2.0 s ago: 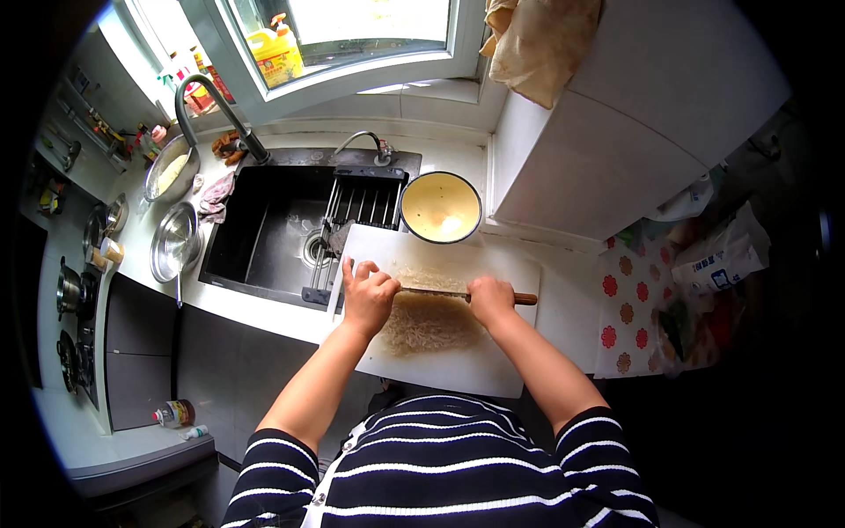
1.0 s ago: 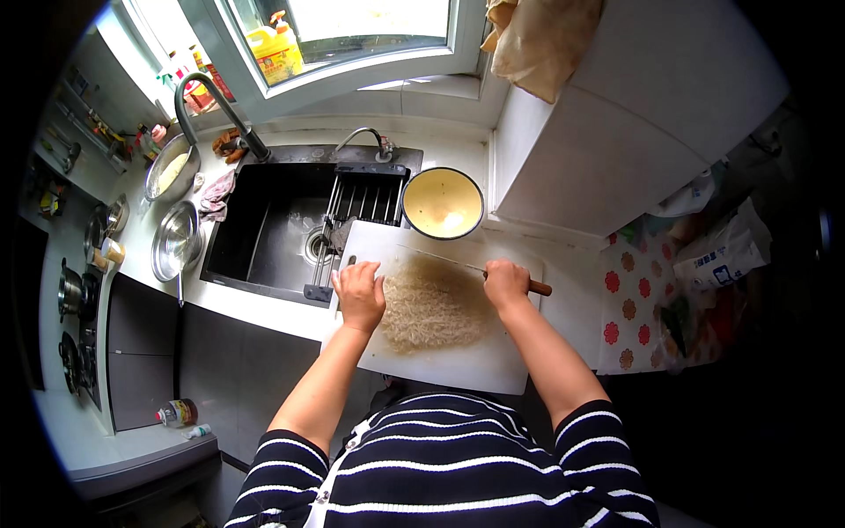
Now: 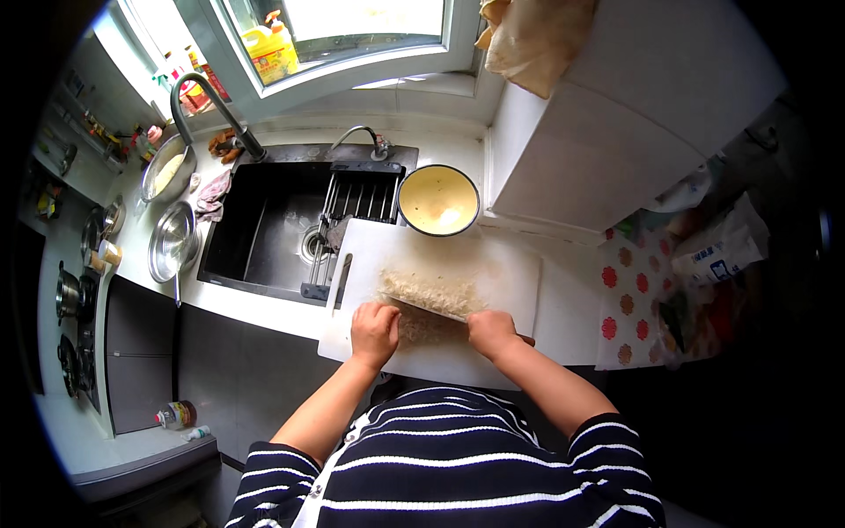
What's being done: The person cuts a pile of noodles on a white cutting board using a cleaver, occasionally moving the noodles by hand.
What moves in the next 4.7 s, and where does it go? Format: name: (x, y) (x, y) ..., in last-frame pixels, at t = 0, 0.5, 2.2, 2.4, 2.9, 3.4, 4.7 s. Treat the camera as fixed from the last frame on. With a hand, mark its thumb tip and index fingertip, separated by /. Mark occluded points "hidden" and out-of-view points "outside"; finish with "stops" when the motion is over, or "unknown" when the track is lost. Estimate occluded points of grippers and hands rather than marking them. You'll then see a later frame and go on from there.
cleaver with wooden handle: (444, 314) (442, 324) (439, 328) (440, 325) (460, 325) (472, 318) (475, 315)
left hand: (397, 318)/(397, 310) (396, 313)/(402, 315) (394, 311)/(400, 314) (397, 311)/(402, 314) (416, 310)/(421, 313) (428, 300)/(433, 304) (430, 306)/(435, 309)
right hand: (477, 328)/(475, 329) (469, 339)/(468, 339) (468, 340)/(465, 339) (469, 338)/(468, 337) (486, 338)/(483, 336) (495, 328)/(492, 328) (500, 320)/(499, 319)

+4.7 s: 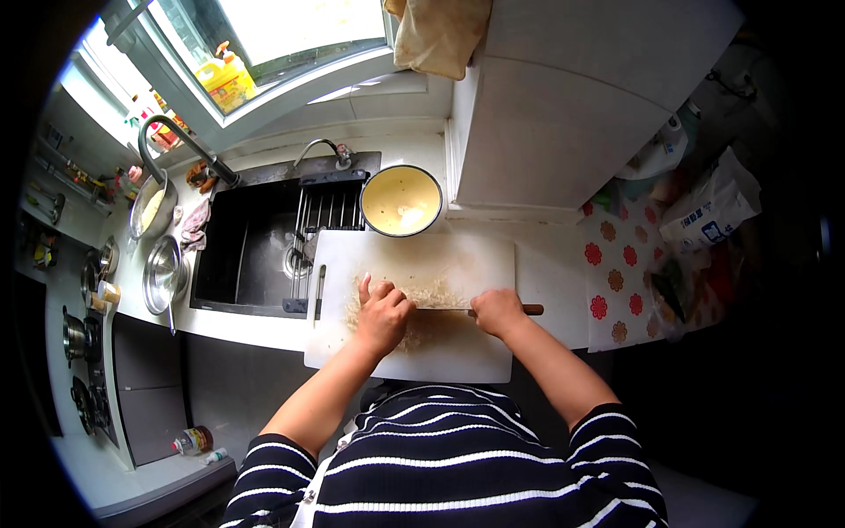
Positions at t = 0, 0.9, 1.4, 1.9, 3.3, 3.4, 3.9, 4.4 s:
cleaver with wooden handle: (452, 310) (451, 294) (449, 289) (447, 279) (433, 301) (429, 302) (418, 319) (409, 334)
left hand: (403, 306)/(409, 309) (403, 286)/(408, 289) (402, 280)/(407, 283) (401, 270)/(407, 273) (384, 292)/(389, 294) (379, 297)/(384, 300) (366, 312)/(372, 313) (358, 325)/(362, 326)
right hand: (480, 312)/(479, 312) (479, 298)/(478, 299) (477, 294)/(476, 294) (475, 287)/(473, 286) (461, 305)/(460, 305) (458, 311)/(457, 311) (447, 328)/(447, 326) (440, 339)/(439, 338)

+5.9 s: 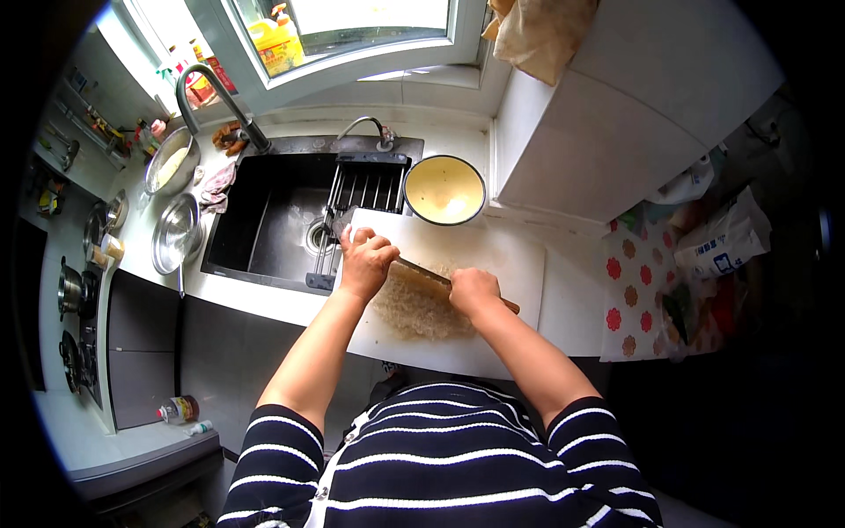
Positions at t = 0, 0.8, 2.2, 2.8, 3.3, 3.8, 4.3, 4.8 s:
cleaver with wooden handle: (432, 276) (429, 281) (438, 277) (442, 300) (429, 311) (423, 310) (412, 308) (421, 301)
left hand: (394, 253)/(394, 255) (391, 260)/(390, 261) (397, 250)/(401, 256) (396, 275)/(399, 280) (384, 293)/(386, 297) (366, 294)/(367, 295) (344, 296)/(340, 294) (366, 300)/(363, 298)
right hand: (461, 289)/(457, 288) (458, 295)/(455, 294) (466, 295)/(462, 294) (462, 312)/(467, 310) (455, 322)/(455, 320) (452, 323)/(452, 321) (444, 324)/(446, 321) (455, 318)/(454, 317)

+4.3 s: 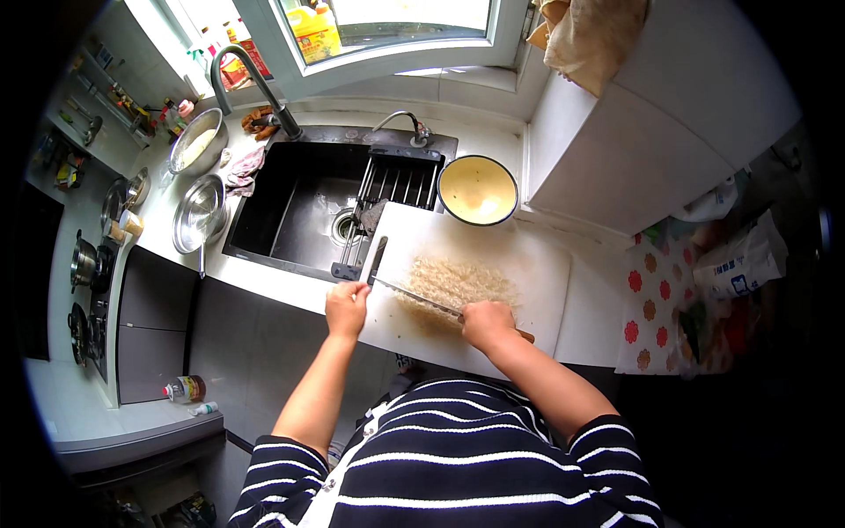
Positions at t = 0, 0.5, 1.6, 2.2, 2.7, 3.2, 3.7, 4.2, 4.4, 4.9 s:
cleaver with wooden handle: (437, 305) (447, 299) (441, 299) (444, 303) (441, 307) (442, 309) (442, 311) (442, 316) (452, 317) (457, 317)
left hand: (369, 289)/(366, 286) (390, 294)/(387, 292) (393, 302)/(396, 296) (394, 306)/(397, 300) (395, 307)/(398, 301) (393, 309)/(396, 303) (394, 312)/(399, 306) (396, 320)/(401, 314) (396, 324)/(402, 317) (394, 327)/(399, 320)
right hand: (468, 323)/(470, 321) (480, 319)/(479, 318) (474, 318)/(475, 315) (474, 319)/(477, 318) (476, 324)/(476, 322) (475, 325)/(476, 324) (476, 329)/(476, 326) (478, 330)/(477, 328) (487, 330)/(486, 329) (492, 327)/(490, 326)

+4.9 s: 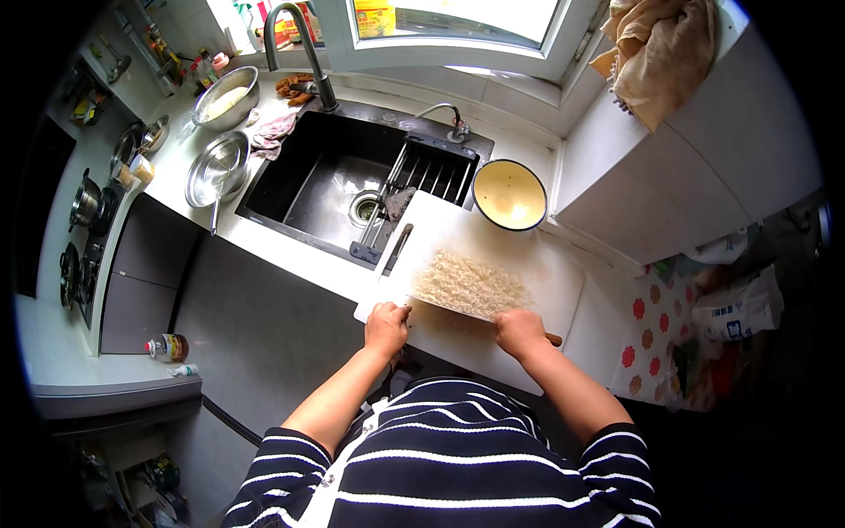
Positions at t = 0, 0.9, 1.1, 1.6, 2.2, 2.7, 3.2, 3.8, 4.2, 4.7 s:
cleaver with wooden handle: (469, 315) (460, 320) (461, 318) (460, 323) (452, 325) (450, 322) (445, 329) (451, 328) (444, 324) (444, 329)
left hand: (403, 316)/(409, 310) (418, 325)/(420, 320) (424, 330)/(422, 327) (421, 330)/(415, 328) (424, 327)/(418, 325) (424, 326)/(421, 324) stops
right hand: (502, 330)/(499, 329) (492, 337)/(491, 336) (492, 335)/(490, 335) (489, 341)/(487, 341) (478, 342)/(479, 343) (476, 342)/(477, 341) (469, 344)/(475, 344) (473, 344)/(480, 345) (471, 342)/(473, 343) (468, 343)/(473, 344)

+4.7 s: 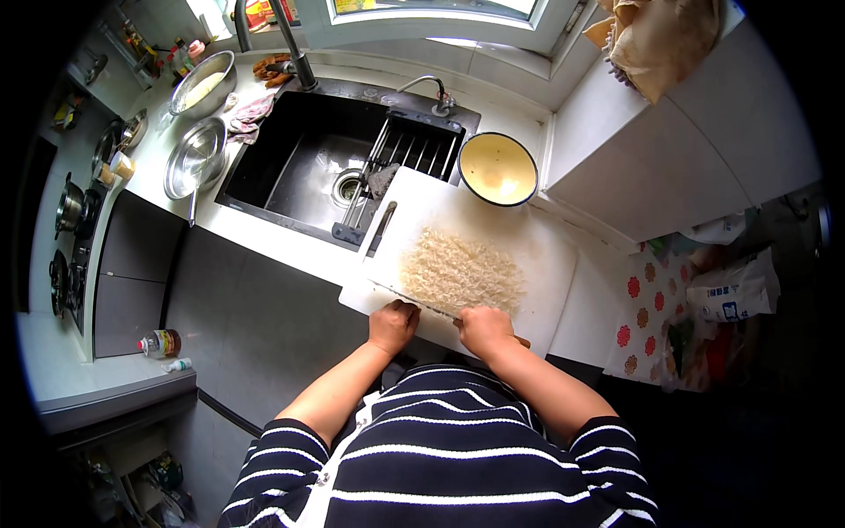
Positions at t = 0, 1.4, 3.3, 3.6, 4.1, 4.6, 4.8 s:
cleaver with wooden handle: (433, 310) (453, 298) (458, 289) (463, 282) (462, 280) stops
right hand: (458, 324)/(463, 325) (482, 317)/(481, 317) (486, 310)/(486, 308) (488, 304)/(489, 304) (492, 303)/(489, 301) (488, 296)/(492, 296) (486, 296)/(491, 297)

